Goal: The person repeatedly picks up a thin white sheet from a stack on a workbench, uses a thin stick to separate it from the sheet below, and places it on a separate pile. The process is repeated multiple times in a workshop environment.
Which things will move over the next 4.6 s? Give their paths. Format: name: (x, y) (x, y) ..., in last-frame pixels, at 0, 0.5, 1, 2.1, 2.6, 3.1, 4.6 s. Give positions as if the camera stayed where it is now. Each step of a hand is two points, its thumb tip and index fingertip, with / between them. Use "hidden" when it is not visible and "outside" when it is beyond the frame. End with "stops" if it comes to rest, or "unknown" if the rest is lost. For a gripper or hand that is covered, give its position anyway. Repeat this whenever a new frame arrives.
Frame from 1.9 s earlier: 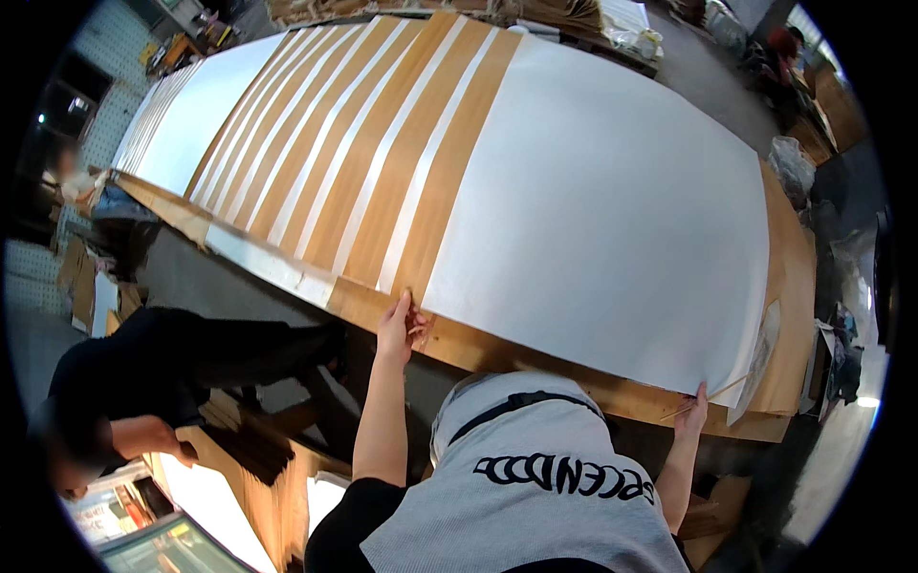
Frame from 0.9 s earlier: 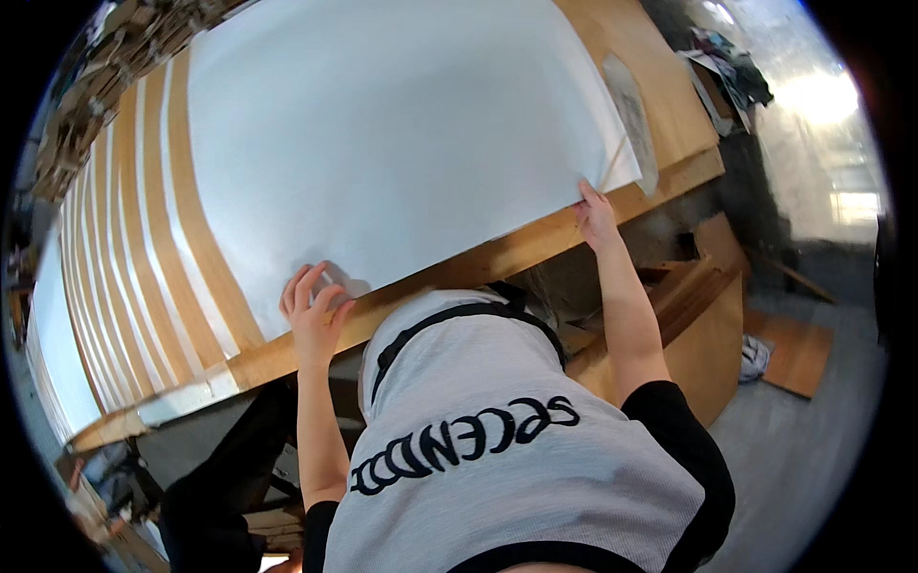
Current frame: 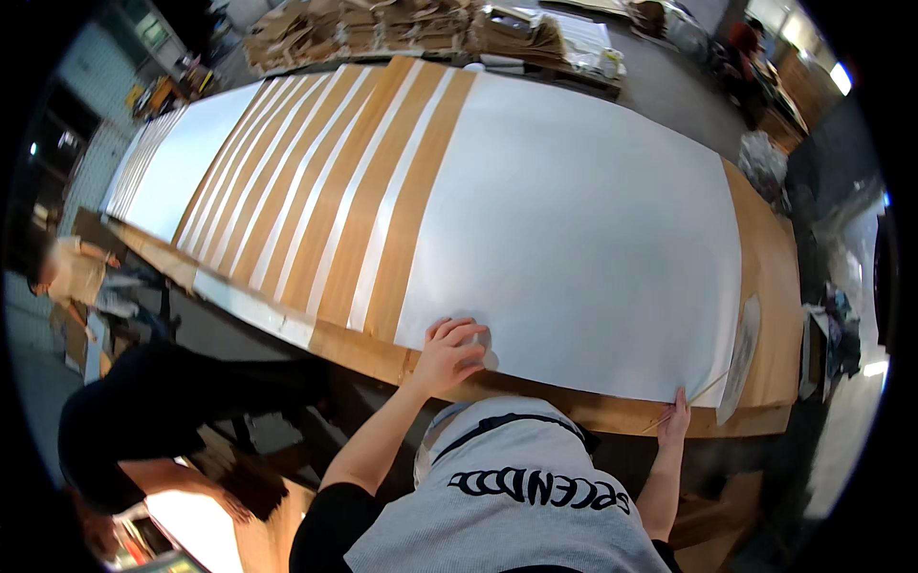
thin wooden stick: (688, 403) (708, 391) (705, 390) (703, 392) (671, 371) (627, 345) (639, 329)
left hand: (478, 367)/(480, 355) (482, 366)/(482, 354) (389, 252)/(378, 254) (381, 236)/(376, 235) (404, 164)/(397, 162) (419, 143)/(408, 148) (369, 292)/(364, 282)
right hand: (684, 389)/(680, 383) (691, 389)/(685, 383) (688, 388)/(682, 385) (689, 390)/(682, 388) (685, 383)/(674, 388) (642, 351)/(637, 340) (652, 340)/(645, 317)

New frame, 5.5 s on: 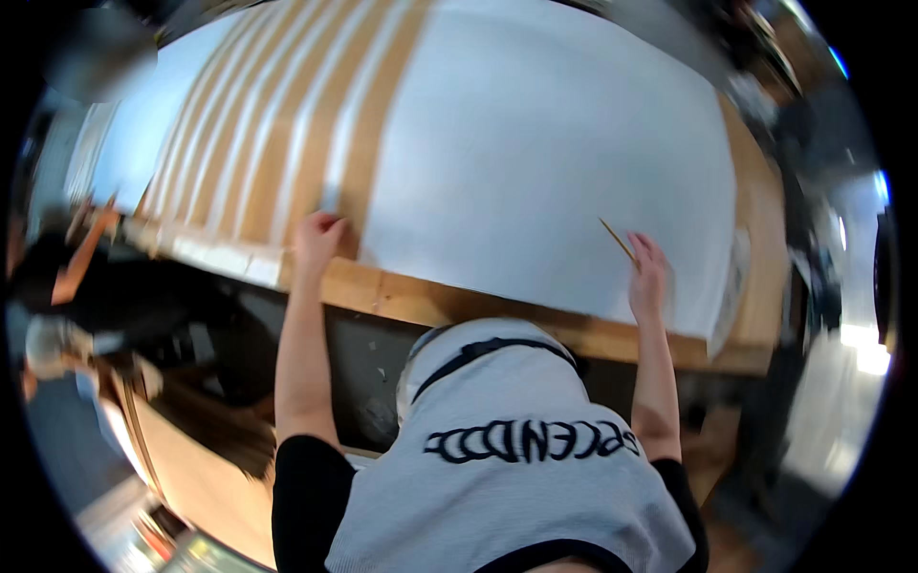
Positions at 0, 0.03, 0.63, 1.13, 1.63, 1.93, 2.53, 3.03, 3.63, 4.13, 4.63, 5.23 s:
thin wooden stick: (620, 242) (621, 245) (676, 308) (649, 391) (647, 436) (647, 459) (674, 486) (673, 523) (664, 531) (669, 530) (675, 531) (680, 532)
left hand: (347, 221)/(342, 223) (345, 221)/(337, 218) (541, 307)/(551, 290) (608, 344)/(618, 337) (671, 424)/(670, 424) (693, 435)/(692, 434) (728, 434)/(725, 434) (730, 425)/(727, 423) (738, 429)/(737, 428) (738, 417)/(737, 415) (737, 419)/(736, 416) (733, 423)/(732, 421)
right hand: (640, 262)/(636, 238) (646, 267)/(643, 243) (663, 333)/(660, 334) (646, 399)/(635, 401) (636, 451)/(623, 452) (640, 465)/(630, 465) (665, 497)/(661, 495) (668, 527)/(666, 526) (666, 530)/(663, 527) (671, 528)/(667, 527) (677, 530)/(673, 529) (679, 531)/(676, 529)

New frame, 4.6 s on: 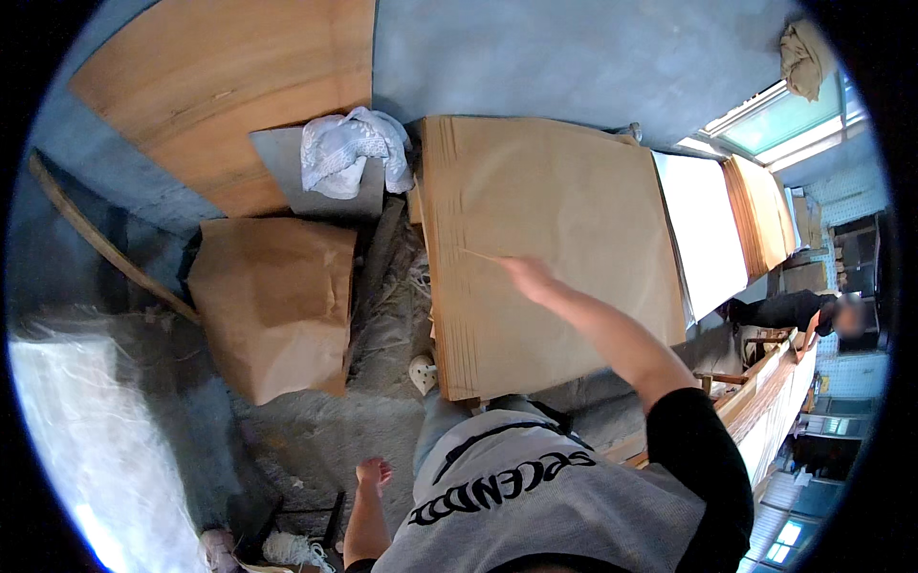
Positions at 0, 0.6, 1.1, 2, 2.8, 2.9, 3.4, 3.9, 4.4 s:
thin wooden stick: (483, 256) (449, 245) (450, 251) (474, 254) (517, 272) (484, 267) (491, 266) (506, 261) (494, 247)
bunch of brown paper sheets: (552, 251) (553, 250) (561, 252) (562, 260) (569, 256) (571, 252) (573, 251) (573, 242) (534, 230)
left hand: (379, 455)/(382, 457) (382, 447)/(385, 447) (380, 445)/(382, 446) (372, 454)/(373, 455) (379, 480)/(380, 480) (381, 479)/(383, 480) (384, 478)/(386, 478) (386, 480)/(391, 481) (403, 465)/(407, 470)
right hand: (507, 270)/(498, 264) (485, 261)/(476, 257) (484, 268)/(476, 260) (511, 274)/(501, 267) (530, 283)/(522, 277) (509, 281)/(499, 275) (515, 279)/(505, 274) (526, 268)/(524, 266) (529, 253)/(520, 248)

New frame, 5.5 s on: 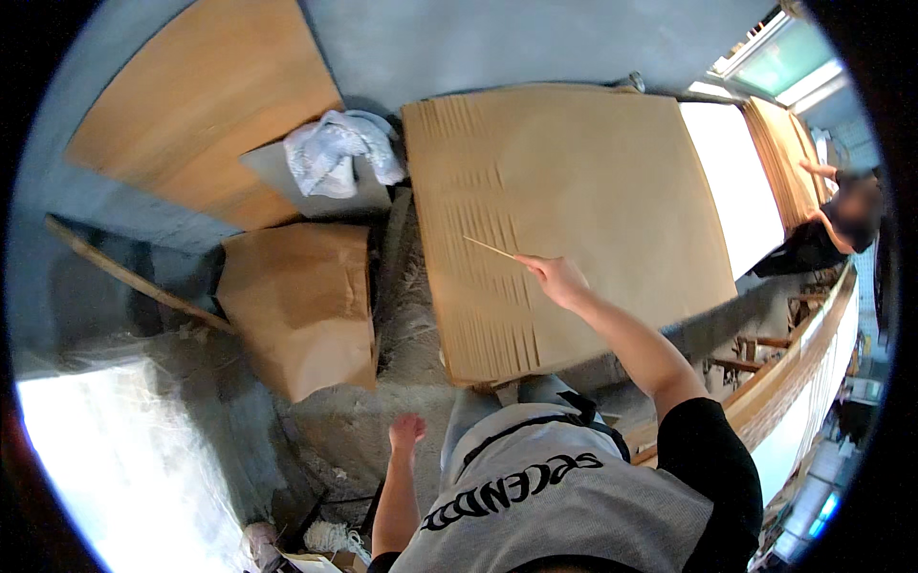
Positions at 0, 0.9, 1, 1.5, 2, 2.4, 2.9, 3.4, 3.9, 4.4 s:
thin wooden stick: (492, 248) (551, 267) (555, 268) (596, 293) (642, 352) (638, 332) (701, 300) (742, 294) (711, 268) (743, 248)
bunch of brown paper sheets: (581, 222) (600, 223) (602, 220) (595, 232) (597, 254) (599, 246) (616, 250) (586, 241) (584, 238) (589, 229)
left hand: (414, 415)/(418, 415) (507, 369)/(506, 350) (507, 363)/(504, 347) (505, 330)/(496, 327) (522, 360)/(525, 356) (585, 336)/(586, 340) (558, 355)/(563, 363) (541, 365)/(543, 370) (547, 368)/(548, 376) (548, 368)/(548, 374)
right hand: (538, 266)/(524, 257) (587, 290)/(576, 279) (591, 291)/(580, 281) (623, 324)/(620, 311) (644, 372)/(644, 370) (640, 363)/(643, 370) (685, 322)/(683, 331) (728, 308)/(722, 313) (720, 285)/(720, 288) (734, 273)/(735, 278)

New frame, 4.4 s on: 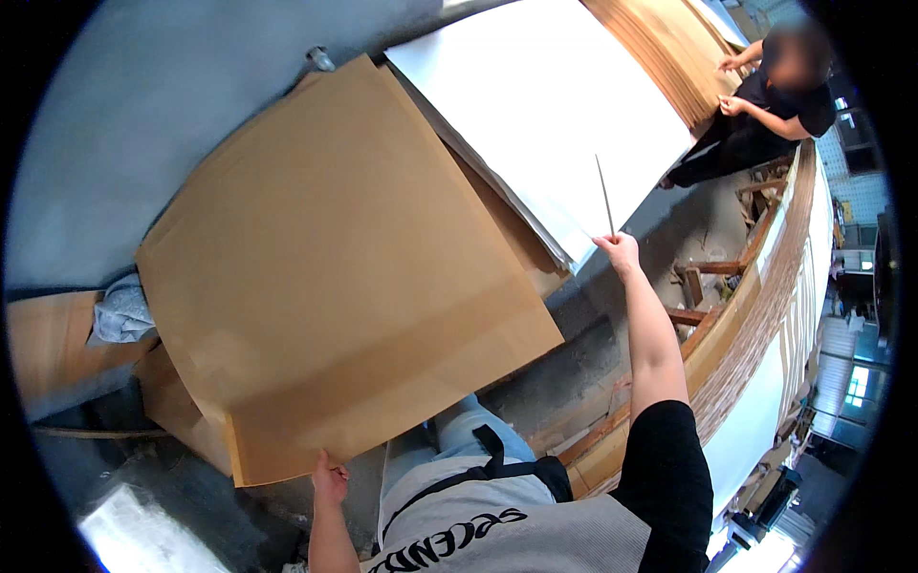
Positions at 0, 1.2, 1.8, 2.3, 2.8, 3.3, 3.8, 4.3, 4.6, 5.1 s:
thin wooden stick: (604, 195) (267, 466) (408, 407) (554, 366) (576, 315) (554, 308) (578, 319) (526, 328) (540, 339) (529, 338)
bunch of brown paper sheets: (344, 272) (241, 372) (235, 364) (233, 356) (233, 368) (240, 381) (244, 389) (202, 386) (197, 383) (198, 376)
large white sheet: (545, 115) (275, 366) (291, 385) (315, 347) (292, 341) (294, 361) (310, 357) (331, 331) (344, 315) (365, 297)
left hand: (320, 451)/(330, 452) (354, 429)/(367, 425) (366, 441)/(370, 440) (330, 456)/(326, 459) (318, 453)/(321, 456) (318, 455)/(322, 458) (318, 454)/(319, 457) (317, 442)/(330, 443) (311, 448)/(324, 449) (298, 460)/(310, 460)
right hand: (594, 241)/(602, 244) (294, 452)/(294, 444) (430, 427)/(443, 433) (558, 365)/(546, 370) (556, 339)/(558, 342) (545, 330)/(547, 337) (555, 329)/(552, 334) (505, 352)/(500, 363) (506, 357)/(508, 369) (499, 372)/(502, 380)

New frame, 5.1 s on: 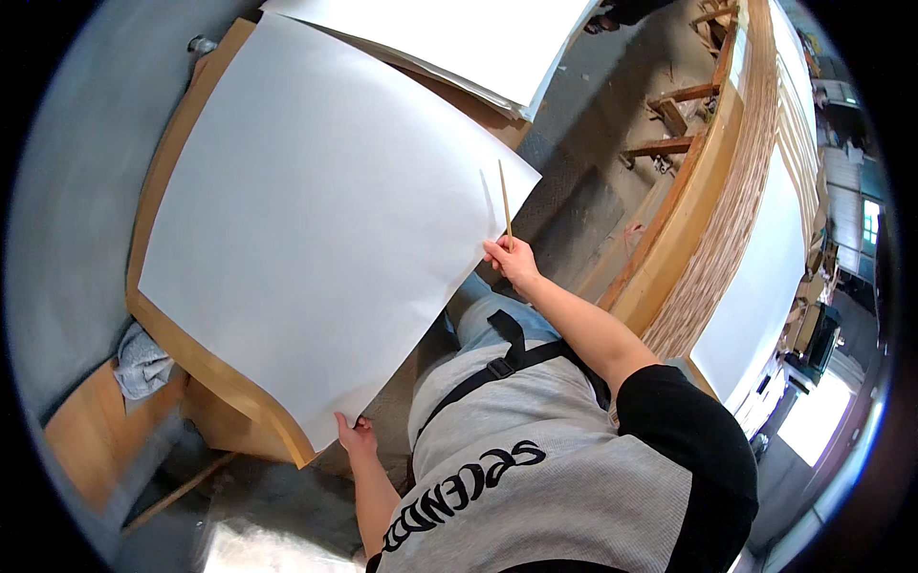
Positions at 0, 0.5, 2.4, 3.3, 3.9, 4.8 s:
thin wooden stick: (505, 201) (498, 200) hidden (643, 372) (646, 378) (644, 379)
bunch of brown paper sheets: (208, 372) (207, 372) hidden (778, 222) (771, 213) (769, 208)
large white sheet: (323, 222) (324, 229) hidden (749, 302) (748, 296) (750, 281)

